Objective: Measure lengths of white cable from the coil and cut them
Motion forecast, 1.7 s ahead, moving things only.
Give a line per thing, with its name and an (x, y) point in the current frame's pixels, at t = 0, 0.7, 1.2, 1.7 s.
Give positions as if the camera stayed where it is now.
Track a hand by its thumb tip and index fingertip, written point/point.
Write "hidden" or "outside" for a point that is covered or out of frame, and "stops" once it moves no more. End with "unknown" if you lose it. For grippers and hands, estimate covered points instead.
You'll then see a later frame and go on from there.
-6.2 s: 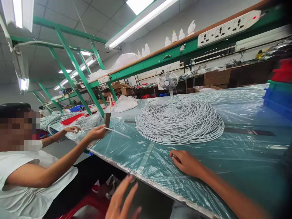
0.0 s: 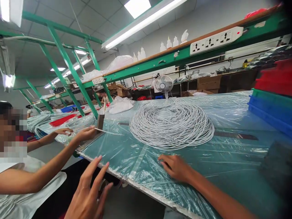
white cable length: (97, 130) (101, 151) (158, 145) (149, 142)
left hand: (109, 179)/(112, 163) (180, 189)/(178, 191) outside outside
right hand: (163, 162)/(158, 160) (166, 161)/(163, 163) (171, 156)/(166, 156) (171, 158)/(167, 158)

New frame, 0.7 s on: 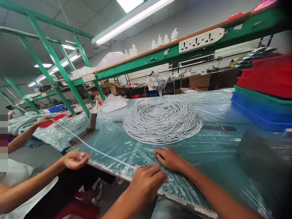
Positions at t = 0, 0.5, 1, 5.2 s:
white cable length: (91, 148) (148, 140) (140, 138) hidden
left hand: (167, 177)/(166, 180) (260, 156)/(261, 156) (266, 159)/(264, 159) (130, 184)/(133, 170)
right hand: (158, 155)/(155, 157) (163, 150)/(158, 151) (162, 152)/(159, 153) (159, 148)/(156, 147)

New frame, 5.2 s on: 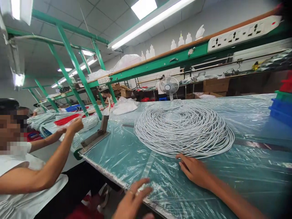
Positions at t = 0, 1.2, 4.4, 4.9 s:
white cable length: hidden (185, 154) (215, 174) (177, 175)
left hand: (151, 214)/(152, 192) outside unknown
right hand: (181, 163)/(175, 160) (183, 160)/(181, 155) (182, 155)/(180, 164) unknown

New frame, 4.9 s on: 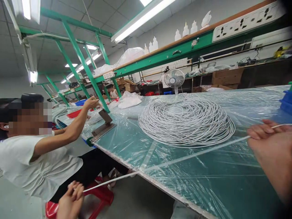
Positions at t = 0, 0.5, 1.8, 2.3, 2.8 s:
white cable length: hidden hidden (105, 145) (166, 141) (173, 147)
left hand: (83, 180)/(81, 180) (129, 89)/(126, 86) (169, 184)/(172, 183) outside outside

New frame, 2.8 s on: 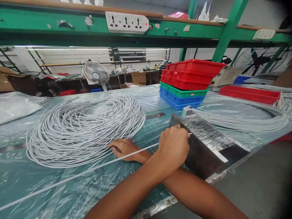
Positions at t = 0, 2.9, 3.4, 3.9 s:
white cable length: (89, 171) (129, 165) (108, 193) hidden
right hand: (115, 149)/(108, 149) (107, 148)/(108, 155) (154, 104)/(149, 108) (131, 76)/(143, 71)

